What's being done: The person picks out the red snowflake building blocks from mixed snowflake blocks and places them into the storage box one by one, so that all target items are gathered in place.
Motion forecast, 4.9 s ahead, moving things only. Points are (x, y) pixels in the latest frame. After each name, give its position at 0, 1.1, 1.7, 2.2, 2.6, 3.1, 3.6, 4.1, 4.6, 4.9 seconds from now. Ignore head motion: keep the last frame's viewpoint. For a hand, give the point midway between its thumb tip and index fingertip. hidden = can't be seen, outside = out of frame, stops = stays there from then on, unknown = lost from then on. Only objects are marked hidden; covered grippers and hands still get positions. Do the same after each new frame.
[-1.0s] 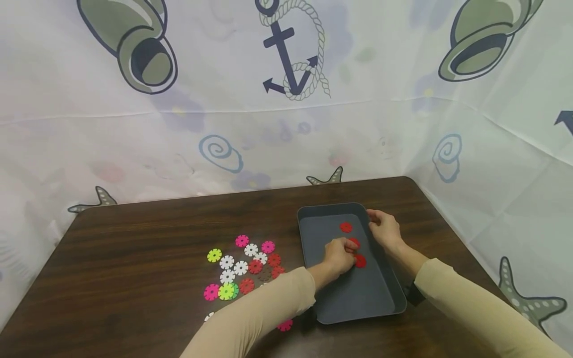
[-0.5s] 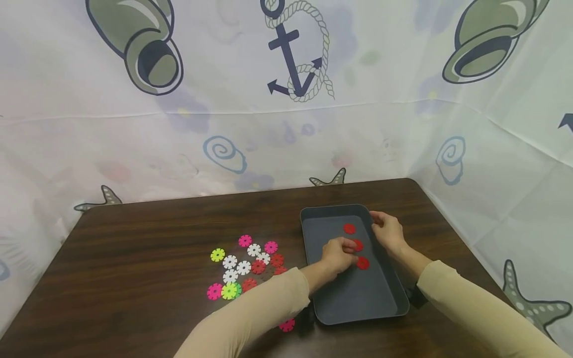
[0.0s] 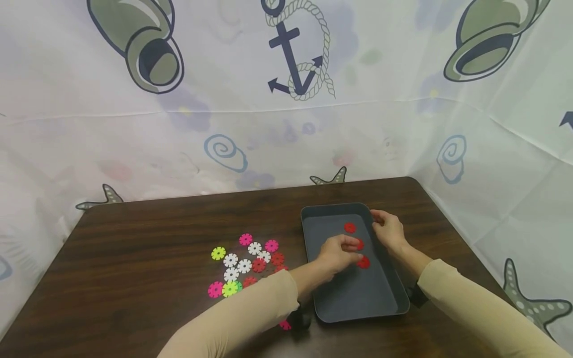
left hand: (354, 251) (311, 240) (272, 246) (252, 253) (245, 260) (241, 267) (242, 273) (244, 280) stops

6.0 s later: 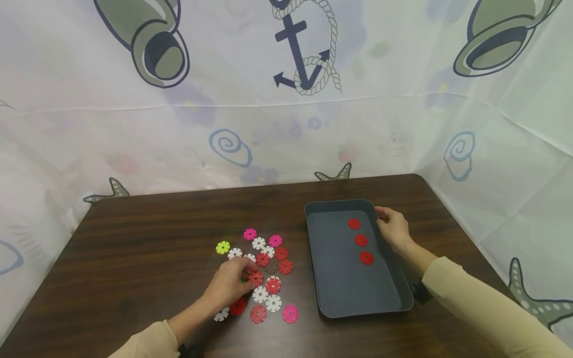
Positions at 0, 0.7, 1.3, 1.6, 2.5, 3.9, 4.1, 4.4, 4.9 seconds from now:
red snowflake block: (255, 278) (256, 279) (257, 279) (258, 279) (298, 260) (370, 271) (372, 273) stops
left hand: (250, 278) (251, 278) (252, 279) (252, 278) (293, 257) (362, 269) stops

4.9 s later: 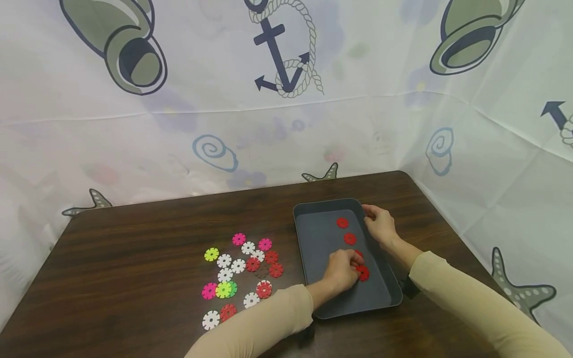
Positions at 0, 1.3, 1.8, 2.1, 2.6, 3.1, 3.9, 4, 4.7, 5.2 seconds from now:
left hand: (351, 269) (351, 266) (339, 262) (326, 263) (302, 265) (278, 274) (235, 293) (233, 295) (223, 304) (223, 308)

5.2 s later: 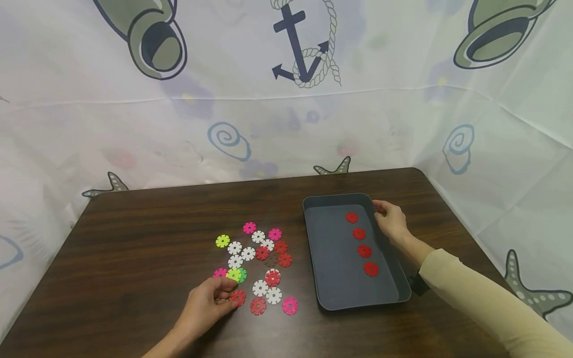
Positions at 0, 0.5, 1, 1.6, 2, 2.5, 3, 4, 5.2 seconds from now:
red snowflake block: (238, 297) (238, 297) (238, 297) (239, 298) (240, 299) (241, 298) (251, 281) (339, 263) (379, 288)
left hand: (232, 294) (234, 296) (234, 298) (237, 300) (237, 300) (236, 298) (247, 277) (332, 261) (371, 287)

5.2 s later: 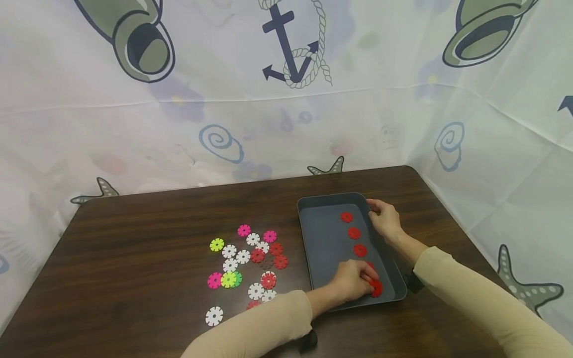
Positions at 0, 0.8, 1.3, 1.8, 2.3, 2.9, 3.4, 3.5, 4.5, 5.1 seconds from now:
left hand: (366, 286) (365, 285) (367, 284) (365, 278) (352, 264) (325, 251) (302, 246) (299, 246) (263, 246) (254, 251)

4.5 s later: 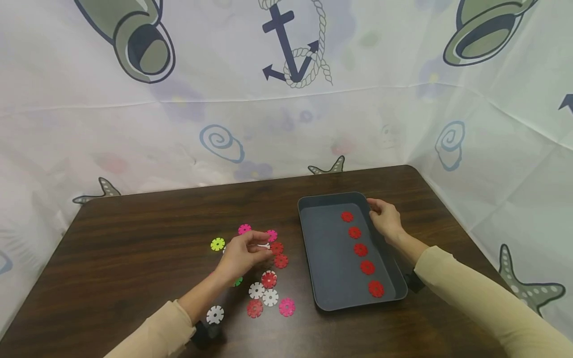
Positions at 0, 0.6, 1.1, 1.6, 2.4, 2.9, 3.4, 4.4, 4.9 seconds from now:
red snowflake block: (258, 255) (258, 255) (258, 255) (258, 256) (260, 256) (262, 256) (264, 257) (301, 226) (328, 216)
left hand: (263, 245) (254, 250) (252, 253) (253, 254) (255, 255) (256, 256) (257, 255) (293, 223) (320, 213)

